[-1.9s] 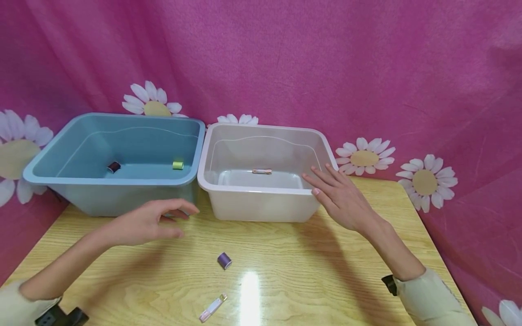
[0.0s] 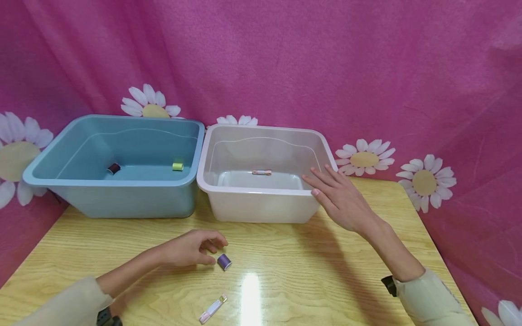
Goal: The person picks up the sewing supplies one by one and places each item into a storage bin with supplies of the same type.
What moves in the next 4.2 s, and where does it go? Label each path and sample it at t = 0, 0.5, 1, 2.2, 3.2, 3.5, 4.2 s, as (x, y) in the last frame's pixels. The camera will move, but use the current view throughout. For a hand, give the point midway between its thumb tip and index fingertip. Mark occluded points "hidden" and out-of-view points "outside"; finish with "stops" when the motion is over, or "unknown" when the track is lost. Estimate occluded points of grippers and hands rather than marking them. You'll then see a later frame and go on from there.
purple thread spool: (224, 262) (224, 262) (224, 262) (224, 262) (223, 257) (221, 253) (216, 245)
left hand: (227, 250) (230, 251) (230, 254) (229, 257) (228, 252) (227, 248) (221, 241)

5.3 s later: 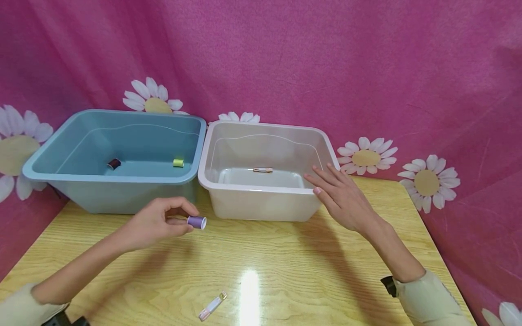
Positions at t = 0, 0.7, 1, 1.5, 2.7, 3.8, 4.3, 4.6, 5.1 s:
purple thread spool: (197, 222) (184, 205) (177, 194) (161, 168) (147, 145) (148, 146) (144, 148) (143, 150) (144, 154)
left hand: (202, 221) (191, 205) (184, 194) (169, 169) (157, 147) (157, 147) (154, 149) (152, 151) (153, 154)

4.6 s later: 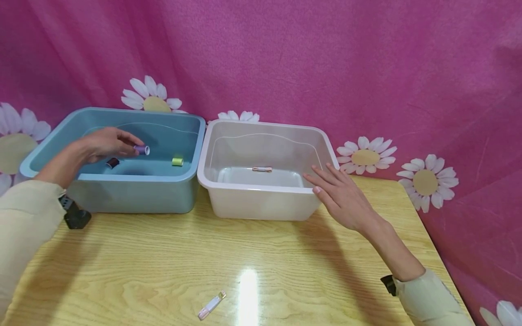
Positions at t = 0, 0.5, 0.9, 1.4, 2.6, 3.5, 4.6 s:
left hand: (151, 150) (152, 153) (151, 155) (150, 156) (149, 156) (154, 145) (162, 149)

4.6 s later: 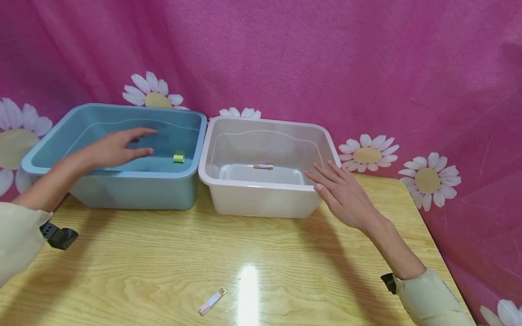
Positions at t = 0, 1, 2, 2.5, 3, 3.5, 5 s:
left hand: (164, 145) (152, 160) (140, 166) stops

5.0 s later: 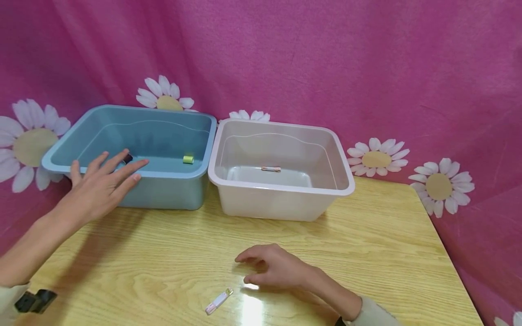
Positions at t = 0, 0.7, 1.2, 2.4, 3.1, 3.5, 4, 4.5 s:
pink and white needle case: (219, 302) (219, 302) (219, 302) (219, 300) (223, 282) (228, 261) (241, 239) (253, 221)
right hand: (244, 266) (233, 280) (229, 286) (231, 286) (235, 272) (243, 253) (254, 236) (267, 218)

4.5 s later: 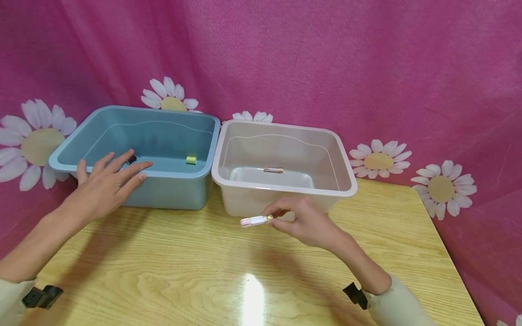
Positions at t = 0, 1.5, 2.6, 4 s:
pink and white needle case: (256, 221) (287, 176) (290, 161) (287, 162)
right hand: (270, 218) (298, 179) (301, 164) (297, 164)

